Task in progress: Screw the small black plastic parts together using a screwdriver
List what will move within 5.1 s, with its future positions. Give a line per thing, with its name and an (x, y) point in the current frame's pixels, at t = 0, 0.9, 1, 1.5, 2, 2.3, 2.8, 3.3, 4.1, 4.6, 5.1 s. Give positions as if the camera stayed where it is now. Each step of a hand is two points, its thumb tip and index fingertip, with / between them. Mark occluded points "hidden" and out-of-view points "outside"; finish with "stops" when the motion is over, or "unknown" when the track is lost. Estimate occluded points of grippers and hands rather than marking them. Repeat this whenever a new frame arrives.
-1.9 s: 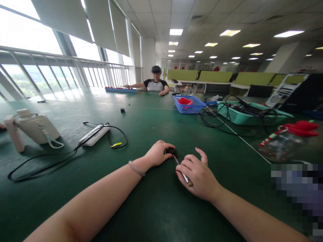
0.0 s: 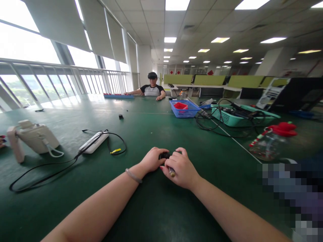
silver screwdriver: (171, 171) (181, 166) (180, 170) (182, 162) (185, 155) (188, 154) (184, 160) (183, 164) (182, 162) (187, 155) (183, 151)
left hand: (166, 160)/(169, 153) (167, 160)/(169, 152) (166, 161)/(168, 152) (167, 160)/(168, 151) (167, 160)/(168, 152) (167, 161)/(169, 152) (167, 163)/(168, 152) (167, 165)/(169, 153) (169, 166)/(171, 155) (168, 158)/(170, 149) (160, 152)/(161, 151)
right hand: (163, 167)/(168, 171) (176, 162)/(176, 168) (174, 165)/(175, 171) (176, 159)/(177, 164) (180, 152)/(180, 156) (184, 149)/(183, 155) (177, 154)/(180, 163) (175, 159)/(179, 167) (175, 158)/(177, 165) (185, 149)/(181, 156) (184, 147)/(179, 150)

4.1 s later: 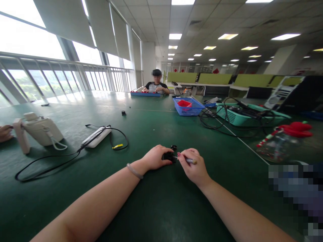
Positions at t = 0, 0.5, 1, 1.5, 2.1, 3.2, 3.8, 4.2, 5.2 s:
silver screwdriver: (185, 159) (191, 152) (186, 149) (192, 151) stops
left hand: (171, 163)/(174, 152) (171, 155)/(173, 145) (163, 149)/(164, 148) (172, 160)/(174, 147) (175, 157)/(173, 150) stops
right hand: (178, 154)/(180, 162) (189, 146)/(184, 153) (187, 144)/(182, 147) (197, 142)/(189, 151) stops

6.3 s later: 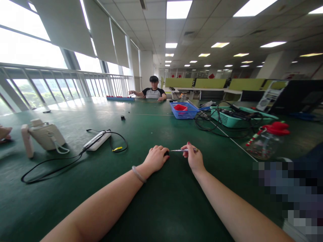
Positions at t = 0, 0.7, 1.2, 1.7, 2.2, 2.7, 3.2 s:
black plastic housing: (167, 153) (167, 153) (160, 154) (114, 157) (99, 161) stops
left hand: (169, 156)/(169, 151) (169, 156)/(169, 152) (162, 155)/(163, 152) (117, 157)/(118, 152) (98, 151)/(100, 145) (101, 151)/(100, 147) (98, 156)/(102, 151)

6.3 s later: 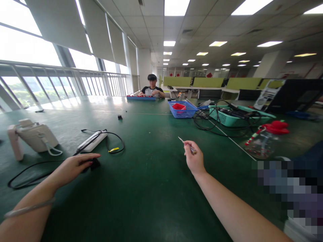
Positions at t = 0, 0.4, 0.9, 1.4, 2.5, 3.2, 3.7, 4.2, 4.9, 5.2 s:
silver screwdriver: hidden (187, 145) (187, 145) (187, 145) (187, 146) (186, 146) (186, 146) (192, 139) (244, 118) (237, 119)
left hand: (94, 162)/(99, 155) (94, 162)/(99, 155) (93, 161)/(100, 155) (93, 161)/(100, 155) (88, 166)/(91, 157) (94, 163)/(98, 150) (96, 164)/(102, 151) (97, 164)/(103, 151) (98, 167)/(102, 155) (99, 165)/(102, 157)

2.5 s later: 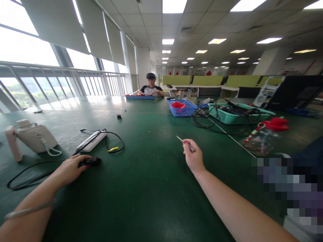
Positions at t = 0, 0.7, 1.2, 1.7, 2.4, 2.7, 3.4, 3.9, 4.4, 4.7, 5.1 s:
silver screwdriver: (186, 144) (186, 144) (186, 145) (191, 137) (244, 115) (236, 115) (174, 159) (178, 167) (178, 165) (177, 169) (172, 178)
black plastic housing: (94, 161) (95, 160) (96, 160) (95, 161) (97, 162) (98, 162) (160, 162) (166, 157) stops
left hand: (88, 165)/(91, 157) (94, 162)/(98, 149) (96, 164)/(102, 151) (96, 163)/(103, 151) (97, 166)/(102, 155) (99, 164)/(101, 156) (163, 165)/(166, 158) (167, 159)/(170, 152) stops
right hand: (184, 142)/(182, 143) (184, 143)/(181, 143) (184, 143)/(181, 143) (192, 136)/(192, 133) (242, 112)/(240, 106) (233, 114)/(231, 109) (171, 159)/(169, 158) (173, 164)/(173, 169) (172, 162)/(172, 167) (170, 165)/(171, 169) (165, 175)/(168, 177)

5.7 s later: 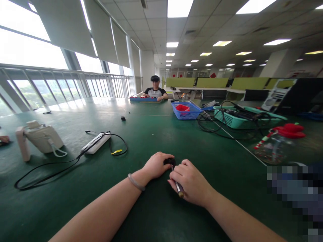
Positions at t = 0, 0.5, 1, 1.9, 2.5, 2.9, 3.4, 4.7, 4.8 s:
silver screwdriver: (177, 184) (181, 177) (180, 175) (183, 165) (189, 162) (187, 163) (189, 164) (180, 170) (180, 171)
left hand: (171, 165)/(175, 157) (171, 164)/(174, 156) (169, 162)/(173, 155) (172, 164)/(172, 149) (172, 167)/(174, 155) stops
right hand: (171, 179)/(173, 182) (173, 173)/(175, 177) (172, 174)/(174, 175) (176, 166)/(177, 167) (184, 157)/(183, 164) (183, 159)/(181, 166) (184, 159)/(182, 168) (177, 169)/(177, 172) (177, 169)/(177, 172)

